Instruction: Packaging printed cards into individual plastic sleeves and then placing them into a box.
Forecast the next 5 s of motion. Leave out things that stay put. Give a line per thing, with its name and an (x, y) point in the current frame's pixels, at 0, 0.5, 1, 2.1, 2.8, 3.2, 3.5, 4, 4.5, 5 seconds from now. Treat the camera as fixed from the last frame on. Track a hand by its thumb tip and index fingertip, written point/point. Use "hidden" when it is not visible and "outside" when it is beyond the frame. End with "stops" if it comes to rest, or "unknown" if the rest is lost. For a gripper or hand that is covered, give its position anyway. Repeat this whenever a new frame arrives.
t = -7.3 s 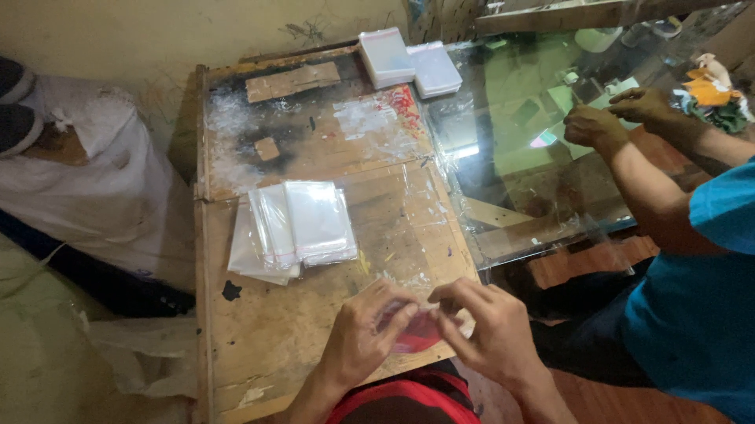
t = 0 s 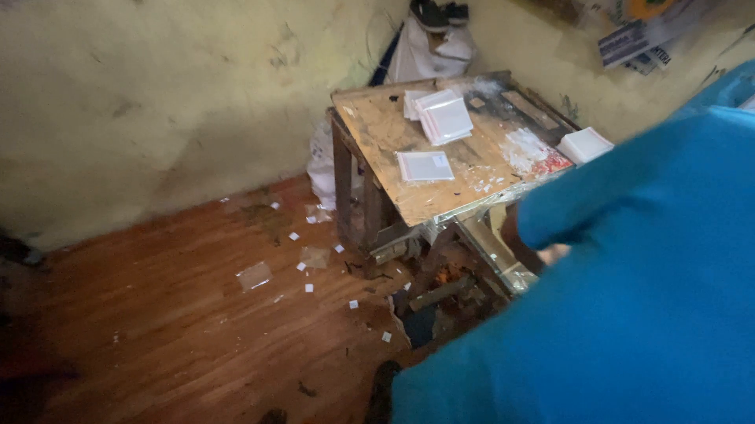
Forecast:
small metal blade: hidden hidden hidden (402, 166) (410, 184) (455, 193) (471, 196) stops
small white paper label: (438, 160) (438, 160) (438, 160) (446, 160) (447, 162) (447, 170) (433, 149) (421, 162) (411, 147) (412, 151)

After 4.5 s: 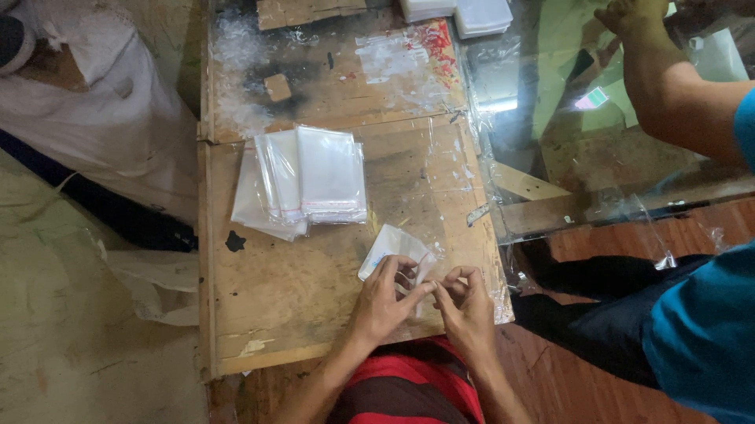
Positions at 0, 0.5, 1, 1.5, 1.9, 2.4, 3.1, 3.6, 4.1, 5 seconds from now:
stack of clear sleeves with pink strip: (398, 259) (398, 259) (399, 264) (393, 289) (399, 269) (395, 270) (393, 268) (394, 269) (392, 269) (416, 293)
clear plastic wrapper: (398, 259) (398, 259) (399, 264) (335, 296) hidden hidden hidden hidden hidden hidden
small white paper label: (369, 269) (371, 267) (375, 269) (359, 303) (367, 283) (333, 322) hidden hidden hidden hidden
left hand: (432, 287)/(415, 268) (422, 280)/(415, 274) (414, 277)/(417, 274) (316, 303)/(314, 290) (156, 326)/(145, 329) (343, 355)/(345, 323) (423, 279)/(407, 263) (403, 269)/(394, 246) (420, 318)/(421, 274) (346, 230)/(357, 239)
right hand: (432, 284)/(447, 281) (441, 290)/(424, 285) (432, 285)/(435, 292) (433, 279)/(429, 279) (425, 266)/(420, 258) (419, 265)/(418, 270) (421, 265)/(417, 256) (426, 280)/(416, 267) (435, 278)/(424, 271) (439, 308)/(442, 319)

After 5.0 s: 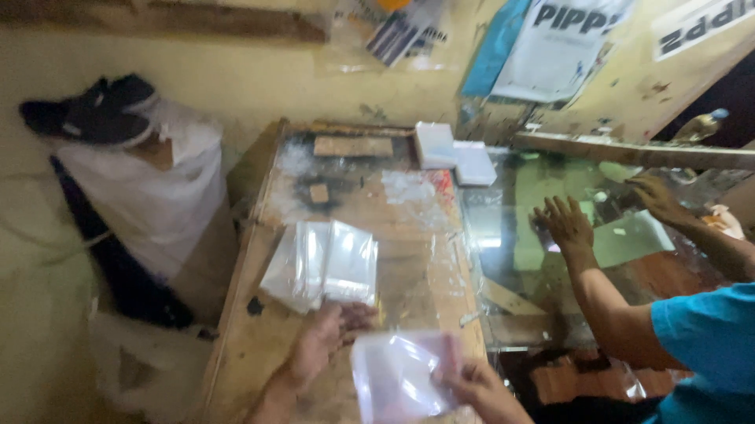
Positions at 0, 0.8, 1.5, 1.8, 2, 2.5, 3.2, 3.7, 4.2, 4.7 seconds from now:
stack of clear sleeves with pink strip: (407, 375) (399, 355) (399, 358) (398, 355) (397, 355) (421, 338) (488, 228) (484, 146) (472, 151) (472, 153)
left hand: (354, 303)/(361, 313) (374, 359)/(370, 344) (375, 363)/(372, 342) (371, 358)/(368, 346) (367, 354)/(368, 348) (396, 338)/(393, 322) (479, 232)/(465, 231) (491, 165)/(472, 163) (468, 178)/(451, 163) (469, 183)/(453, 164)
right hand: (431, 376)/(433, 389) (411, 364)/(426, 337) (417, 362)/(420, 356) (418, 360)/(421, 355) (419, 360)/(421, 354) (457, 336)/(454, 325) (518, 211)/(517, 208) (487, 126)/(486, 125) (492, 134)/(486, 121) (490, 181)/(490, 166)

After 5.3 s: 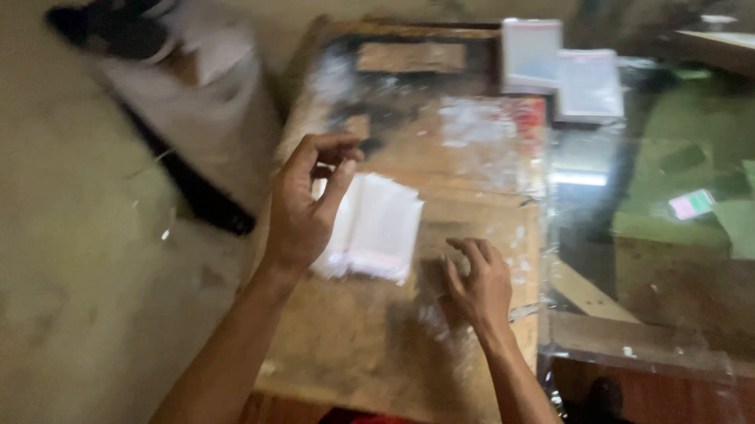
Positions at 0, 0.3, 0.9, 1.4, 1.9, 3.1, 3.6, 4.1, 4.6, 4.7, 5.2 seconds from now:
stack of clear sleeves with pink strip: (385, 226) (388, 225) (397, 351) (410, 347) (415, 351) (413, 348) (428, 348) (428, 345) (430, 344) stops
small metal blade: (523, 312) (523, 312) (523, 312) (522, 318) (523, 318) (520, 325) (489, 363) (400, 399) (423, 399) (442, 407) (505, 295)
clear plastic wrapper: (385, 226) (360, 263) outside outside (418, 404) (418, 383) (416, 391) (407, 386) (414, 384) (415, 382) (399, 390)
left hand: (355, 162)/(359, 138) (274, 354)/(285, 339) (372, 380)/(347, 315) (383, 385)/(387, 354) (414, 403)/(423, 367) (372, 374)/(393, 365) (399, 367)/(419, 346) (402, 378)/(421, 353) (402, 376)/(422, 352) (402, 375)/(422, 352) (414, 399)/(410, 394)
right hand: (448, 257)/(454, 239) (372, 257)/(417, 234) (421, 366)/(427, 353) (524, 338)/(518, 322) (528, 334)/(528, 324) (524, 335)/(525, 328) (489, 373)/(489, 370) (405, 410)/(399, 412) (427, 411)/(426, 415) (453, 418)/(450, 422) (512, 316)/(510, 301)

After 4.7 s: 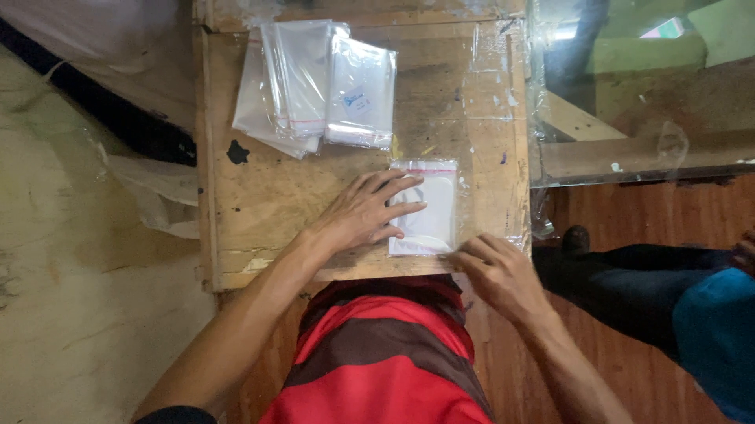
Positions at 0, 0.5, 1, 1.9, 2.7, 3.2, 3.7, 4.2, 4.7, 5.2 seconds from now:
stack of clear sleeves with pink strip: (423, 207) (422, 207) (424, 207) (426, 211) (430, 211) (426, 212) (397, 224) (409, 226) stops
small metal blade: (446, 257) (495, 137) (498, 131) stops
clear plastic wrapper: (423, 207) (422, 207) (424, 207) (426, 211) (430, 211) (426, 212) (286, 209) hidden hidden hidden
left hand: (403, 235)/(420, 208) (418, 255)/(414, 250) (426, 245)/(417, 251) (451, 243)/(442, 230) (447, 223)/(448, 218) (442, 229)/(445, 225) (259, 239)/(273, 226) (368, 235)/(360, 202) (404, 230)/(372, 189) (402, 220)/(374, 195)
right hand: (460, 258)/(457, 262) (507, 148)/(504, 133) (468, 264)/(472, 261) (459, 242)/(451, 238) (471, 232)/(462, 221) (459, 231)/(457, 229) (437, 230)/(430, 229) (441, 226)/(439, 227) (441, 227)/(439, 225) (441, 226)/(438, 231)

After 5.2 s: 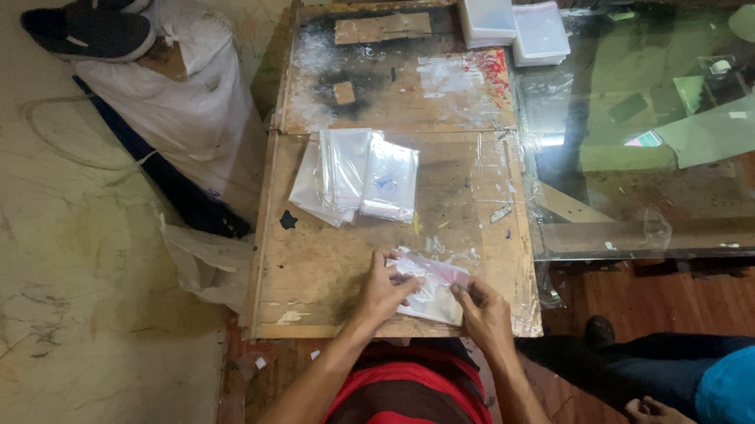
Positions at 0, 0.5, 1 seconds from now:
stack of clear sleeves with pink strip: (429, 289) (432, 242) (454, 269)
small white paper label: hidden (437, 274) (414, 289)
left hand: (421, 280)/(398, 259) (437, 257)/(434, 249) (439, 267)/(443, 247)
right hand: (456, 288)/(453, 293) (462, 266)/(456, 270) (453, 290)/(438, 279)

